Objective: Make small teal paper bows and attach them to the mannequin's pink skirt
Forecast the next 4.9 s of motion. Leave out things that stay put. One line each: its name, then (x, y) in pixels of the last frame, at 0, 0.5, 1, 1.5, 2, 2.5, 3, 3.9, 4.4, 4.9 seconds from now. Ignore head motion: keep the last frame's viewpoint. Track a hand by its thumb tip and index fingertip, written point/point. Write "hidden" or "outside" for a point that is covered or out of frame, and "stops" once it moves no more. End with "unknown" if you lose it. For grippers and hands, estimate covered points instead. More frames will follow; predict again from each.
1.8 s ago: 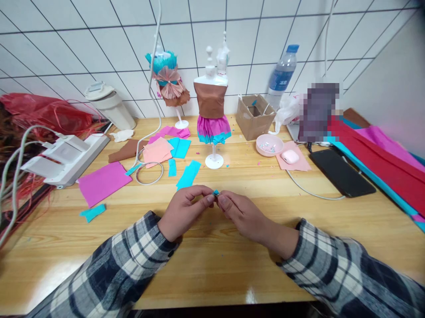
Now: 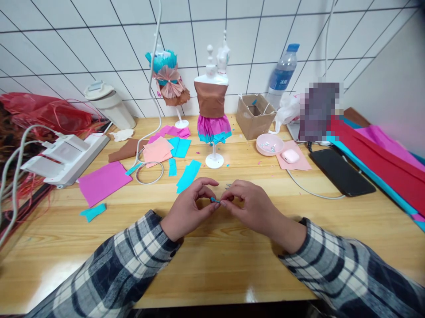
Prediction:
left hand: (220, 204)/(217, 186) (219, 204)/(217, 183) (221, 200)/(220, 205) (221, 202)/(219, 204) (219, 201)/(219, 204) (220, 200)/(220, 203) (218, 198)/(218, 198) (220, 199)/(219, 203) (216, 192)/(214, 192) (217, 192)/(216, 190)
right hand: (223, 202)/(223, 204) (223, 204)/(220, 204) (227, 197)/(226, 199) (226, 201)/(226, 202) (228, 200)/(227, 201) (225, 202)/(224, 202) (226, 205)/(225, 205) (222, 200)/(220, 200) (222, 193)/(224, 195) (221, 195)/(223, 197)

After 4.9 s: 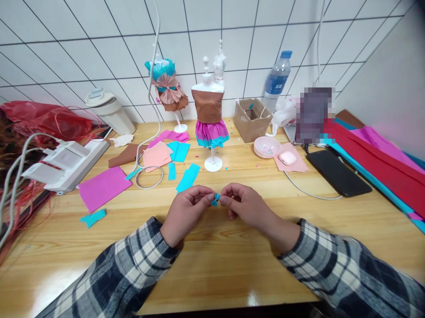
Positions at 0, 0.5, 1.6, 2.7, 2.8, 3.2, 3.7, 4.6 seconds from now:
small teal paper bow: (216, 200) (216, 196) (217, 194) (218, 202) (217, 204) (221, 208) stops
left hand: (216, 195)/(216, 194) (218, 196)/(210, 187) (217, 193)/(204, 186) (219, 206)/(213, 189) (217, 207)/(213, 190) (218, 209)/(218, 192) (218, 210)/(221, 198) (208, 193)/(208, 197)
right hand: (220, 198)/(222, 200) (219, 199)/(220, 202) (219, 197)/(223, 198) (249, 168)/(246, 168) (248, 170)/(244, 169) (231, 154)/(223, 151) (226, 154)/(217, 154) (236, 154)/(230, 150)

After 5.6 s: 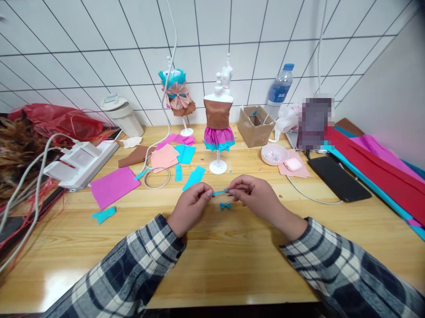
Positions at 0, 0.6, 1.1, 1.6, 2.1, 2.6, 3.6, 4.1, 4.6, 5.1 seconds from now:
small teal paper bow: (225, 207) (225, 207) (225, 207) (225, 207) (225, 207) (225, 207) (222, 196) stops
thin teal paper strip: (220, 192) (228, 194) (224, 202) (224, 200) (216, 201) (220, 198) (225, 215) stops
left hand: (213, 191)/(213, 197) (214, 193)/(213, 193) (224, 204)/(219, 212) (227, 206)/(227, 199) (220, 198)/(217, 207) (223, 200)/(219, 211) (222, 198)/(212, 194) (222, 203)/(210, 199) (220, 202)/(212, 194) (219, 203)/(218, 193)
right hand: (230, 192)/(230, 191) (233, 192)/(228, 187) (229, 202)/(223, 199) (228, 196)/(225, 189) (228, 193)/(225, 179) (222, 199)/(220, 197) (222, 205)/(227, 192) (220, 206)/(220, 199) (222, 204)/(222, 191) (221, 203)/(221, 199)

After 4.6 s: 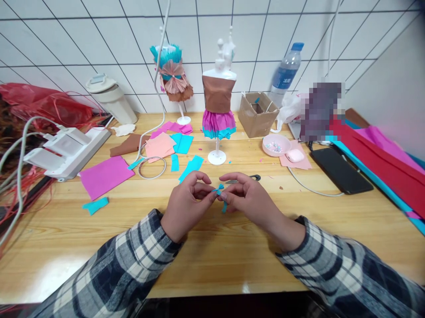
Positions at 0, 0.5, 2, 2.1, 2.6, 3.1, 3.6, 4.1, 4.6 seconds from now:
left hand: (219, 193)/(209, 185) (217, 195)/(216, 184) (222, 193)/(218, 193) (221, 190)/(218, 192) (221, 187)/(219, 197) (219, 188)/(218, 191) (217, 194)/(219, 192) (218, 191)/(219, 196) (221, 191)/(221, 199)
right hand: (220, 195)/(220, 182) (219, 195)/(220, 190) (222, 195)/(220, 182) (222, 194)/(219, 182) (221, 196)/(219, 187) (223, 195)/(221, 191) (222, 194)/(221, 184) (221, 193)/(220, 187) (220, 193)/(220, 188)

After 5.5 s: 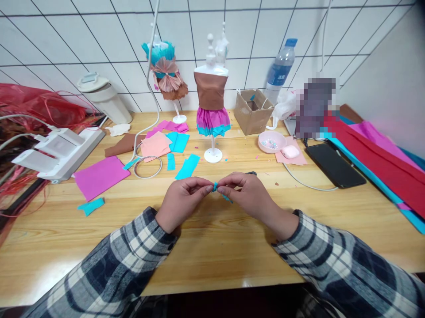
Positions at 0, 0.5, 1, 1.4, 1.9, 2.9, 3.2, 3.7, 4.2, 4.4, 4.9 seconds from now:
thin teal paper strip: (225, 197) (226, 188) (227, 179) (227, 165) stops
left hand: (215, 187)/(213, 188) (215, 192)/(214, 193) (214, 186)/(215, 187) (217, 190)/(218, 192) (220, 195)/(220, 189) (216, 188)/(214, 189) (217, 189)/(216, 191) (217, 190)/(216, 192) (219, 192)/(217, 195) (216, 189)/(214, 195) (217, 188)/(213, 193)
right hand: (218, 188)/(216, 188) (220, 193)/(219, 195) (233, 174)/(226, 175) (225, 179)/(219, 174) (220, 192)/(221, 193) (217, 189)/(218, 191) (217, 190)/(218, 188) (219, 191)/(221, 192) (219, 187)/(222, 189) (217, 186)/(218, 184) (219, 187)/(217, 188)

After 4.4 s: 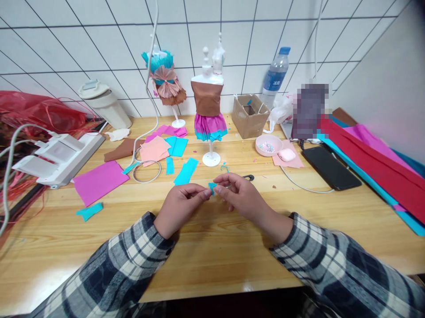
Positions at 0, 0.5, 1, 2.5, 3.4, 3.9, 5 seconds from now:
right hand: (215, 190)/(215, 188) (217, 191)/(215, 192) (216, 193)/(216, 193) (216, 193)/(214, 192) (215, 195)/(217, 197) (219, 191)/(219, 197) (215, 192)/(213, 189)

